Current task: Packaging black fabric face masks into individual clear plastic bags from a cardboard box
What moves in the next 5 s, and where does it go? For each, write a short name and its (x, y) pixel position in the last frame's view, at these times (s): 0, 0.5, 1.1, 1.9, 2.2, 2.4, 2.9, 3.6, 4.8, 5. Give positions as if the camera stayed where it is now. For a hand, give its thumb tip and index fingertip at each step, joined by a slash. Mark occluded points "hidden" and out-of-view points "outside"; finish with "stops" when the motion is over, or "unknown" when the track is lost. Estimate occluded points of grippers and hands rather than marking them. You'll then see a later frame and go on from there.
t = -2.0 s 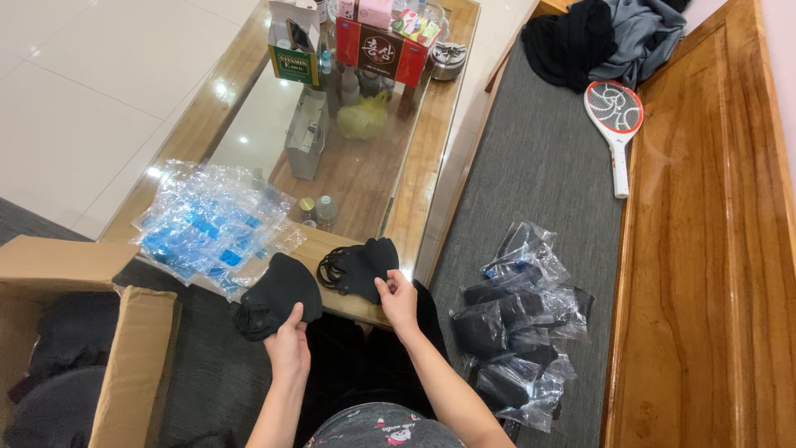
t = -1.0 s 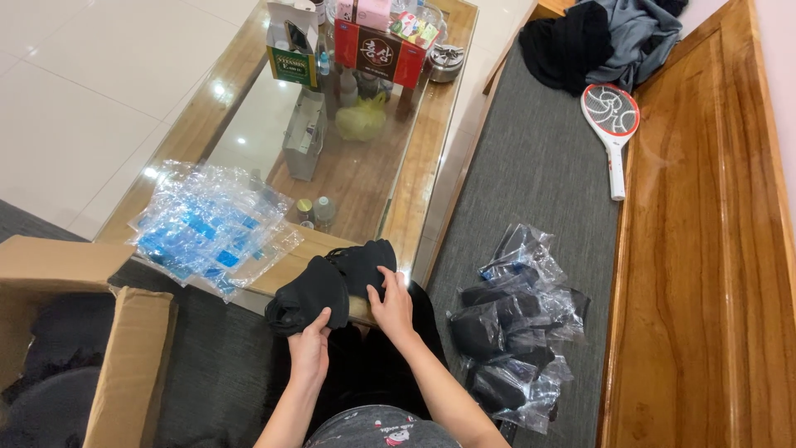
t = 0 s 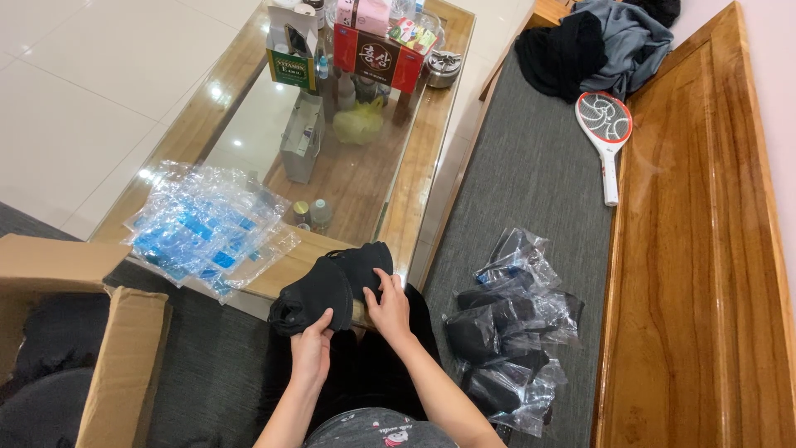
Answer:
stack of black face masks: (311, 299) (315, 296) (326, 307) (307, 307) (269, 300) (277, 299) (299, 298) (310, 296) (335, 313) (327, 311)
black face mask: hidden hidden hidden (340, 276) (357, 272) (359, 272) (365, 263) stops
left hand: (330, 311)/(314, 293) (332, 308)/(312, 291) (349, 317)/(336, 297) (333, 311)/(321, 294) (286, 307)/(264, 299) (295, 306)/(276, 298) (317, 308)/(298, 295) (325, 306)/(307, 288) (353, 320)/(338, 296) (346, 314)/(331, 293)
right hand: (366, 288)/(373, 270) (370, 282)/(367, 272) (358, 286)/(360, 269) (360, 292)/(364, 297) (374, 287)/(377, 291) (378, 289)/(381, 286) (368, 291)/(372, 272) (367, 291)/(372, 272) (363, 281)/(365, 282) (356, 291)/(363, 290)

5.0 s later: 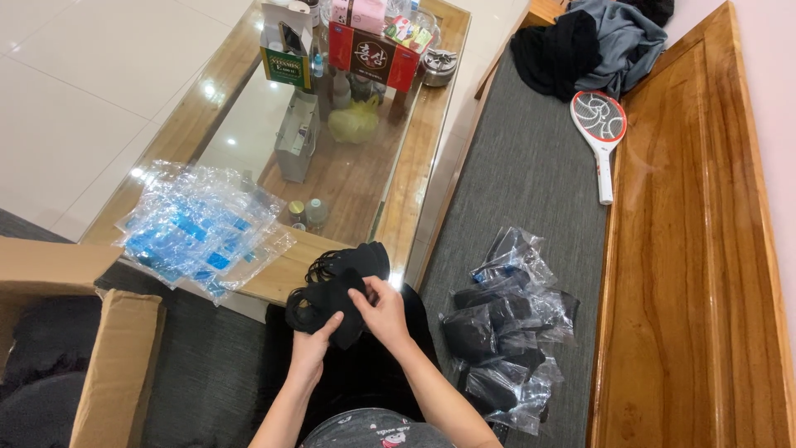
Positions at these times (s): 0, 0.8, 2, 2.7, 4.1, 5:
stack of black face masks: (322, 311) (279, 298) (300, 297) (306, 297) (330, 312) (286, 301)
black face mask: (336, 300) (346, 275) (360, 265) (360, 265) (360, 265) hidden
left hand: (341, 314)/(326, 294) (298, 304)/(277, 293) (319, 307)/(295, 291) (318, 304)/(297, 290) (348, 318)/(333, 296) (312, 306)/(294, 293)
right hand: (351, 291)/(359, 290) (365, 279)/(376, 291) (366, 287)/(372, 270) (366, 287)/(371, 270) (356, 287)/(363, 284) (362, 283)/(367, 287)

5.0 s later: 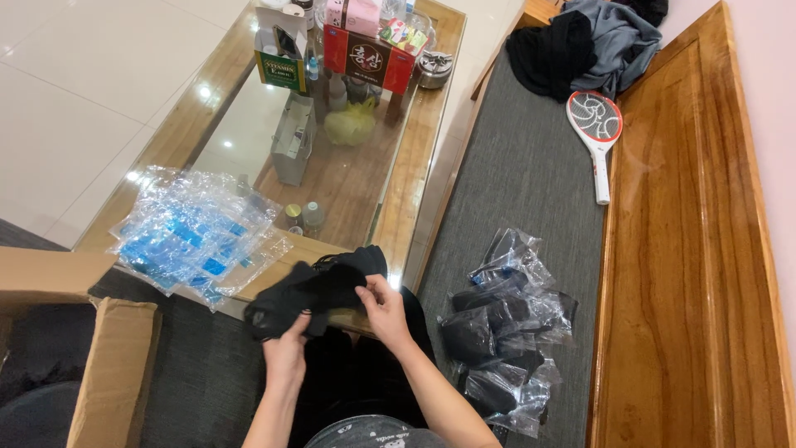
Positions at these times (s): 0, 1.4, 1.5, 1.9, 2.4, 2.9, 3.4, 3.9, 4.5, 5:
stack of black face masks: (282, 306) (300, 302) (300, 302) (301, 302) (316, 307) (324, 313) (325, 314) (314, 310) (253, 307) (287, 303)
black face mask: (336, 284) (357, 268) (357, 268) (357, 268) (357, 268) (357, 268) (357, 268) hidden hidden hidden
black face mask: hidden hidden hidden hidden hidden hidden (336, 305) (339, 284) (345, 281) (359, 269)
left hand: (309, 312)/(290, 298) (321, 312)/(297, 294) (319, 311)/(294, 294) (315, 309)/(292, 295) (332, 315)/(313, 294) (344, 320)/(327, 297) (344, 320)/(329, 298) (340, 318)/(323, 296) (272, 310)/(246, 304) (307, 311)/(282, 296)
right hand: (359, 288)/(364, 292) (360, 294)/(364, 278) (359, 293)/(364, 277) (359, 294)/(364, 276) (368, 276)/(361, 271) (353, 289)/(355, 269) (352, 291)/(357, 295) (351, 301)/(355, 307) (368, 286)/(372, 283) (368, 288)/(378, 270)

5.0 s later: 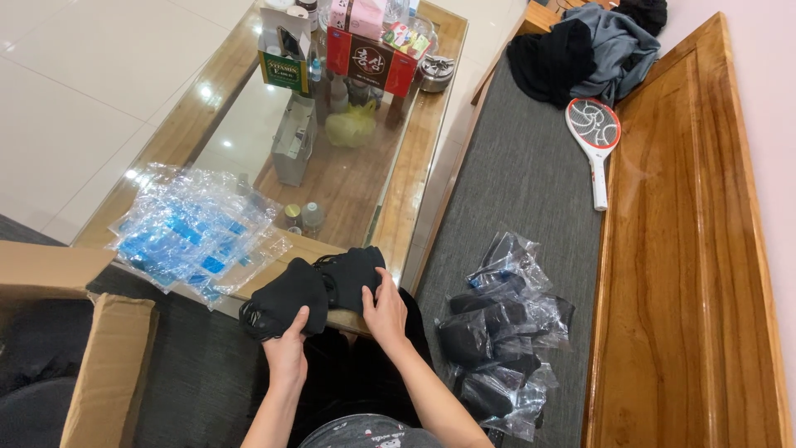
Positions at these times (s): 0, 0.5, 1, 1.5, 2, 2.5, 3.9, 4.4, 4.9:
stack of black face masks: (285, 301) (297, 300) (300, 301) (322, 310) (323, 314) (310, 310) (286, 300) (295, 300) (305, 303)
black face mask: hidden hidden hidden hidden (334, 302) (338, 279) (358, 269) stops
left hand: (304, 310)/(279, 294) (315, 308)/(292, 291) (314, 307)/(290, 292) (337, 317)/(323, 296) (340, 320)/(328, 300) (337, 318)/(323, 299) (305, 310)/(283, 294) (314, 309)/(292, 291) (321, 310)/(299, 290)
right hand: (366, 288)/(376, 270) (360, 291)/(365, 276) (360, 292)/(365, 275) (358, 279)/(358, 264) (348, 291)/(352, 291) (346, 303)/(349, 309) (356, 293)/(360, 276) stops

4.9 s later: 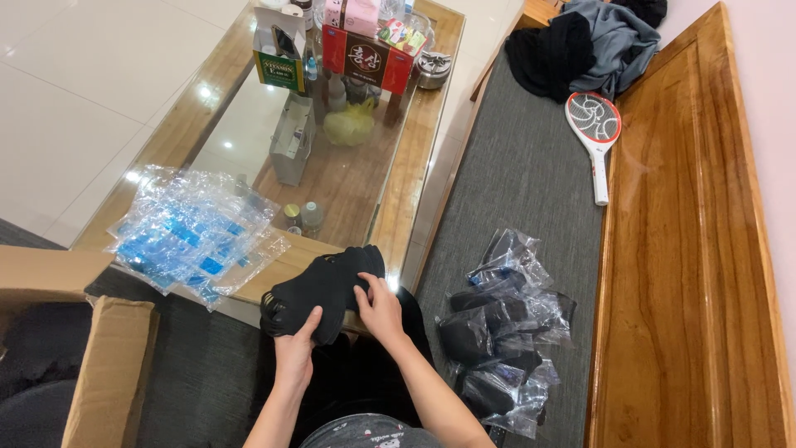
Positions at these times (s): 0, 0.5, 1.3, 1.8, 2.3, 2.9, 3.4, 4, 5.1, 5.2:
stack of black face masks: (303, 304) (325, 316) (312, 306) (255, 300) (281, 302) (293, 302) (297, 304) (304, 303) (324, 313) (319, 313)
black face mask: hidden hidden (336, 279) (343, 277) (356, 268) stops
left hand: (319, 311)/(297, 290) (343, 324)/(329, 297) (336, 318)/(316, 293) (273, 307)/(245, 298) (299, 311)/(278, 295) (313, 312)/(292, 293) (317, 312)/(298, 293) (318, 310)/(296, 290) (342, 321)/(327, 297) (338, 319)/(324, 298)
right hand: (356, 288)/(358, 275) (355, 287)/(355, 278) (348, 302)/(358, 312) (361, 282)/(376, 292) (364, 286)/(373, 268) (356, 292)/(360, 273) (356, 290)/(360, 272) (356, 290)/(360, 272) (351, 290)/(354, 291) (347, 294)/(352, 294)

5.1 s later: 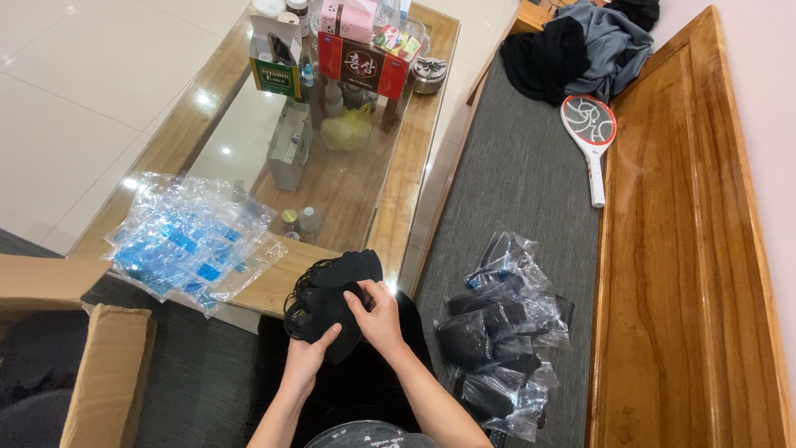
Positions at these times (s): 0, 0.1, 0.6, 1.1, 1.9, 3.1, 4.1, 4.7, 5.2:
stack of black face masks: (321, 317) (316, 317) (308, 315) (264, 309) (280, 308) (290, 308) (301, 310) stops
black face mask: hidden (331, 302) (328, 286) (336, 284) (347, 281) (355, 273) stops
left hand: (339, 325)/(324, 301) (335, 323)/(321, 303) (333, 323)/(315, 301) (281, 315)/(261, 303) (296, 317)/(275, 301) (307, 316)/(285, 299) (316, 316)/(296, 299) stops
right hand: (348, 293)/(351, 295) (344, 298)/(349, 297) (343, 307)/(346, 310) (356, 286)/(361, 291) (361, 288)/(365, 280) (356, 294)/(359, 279) stops

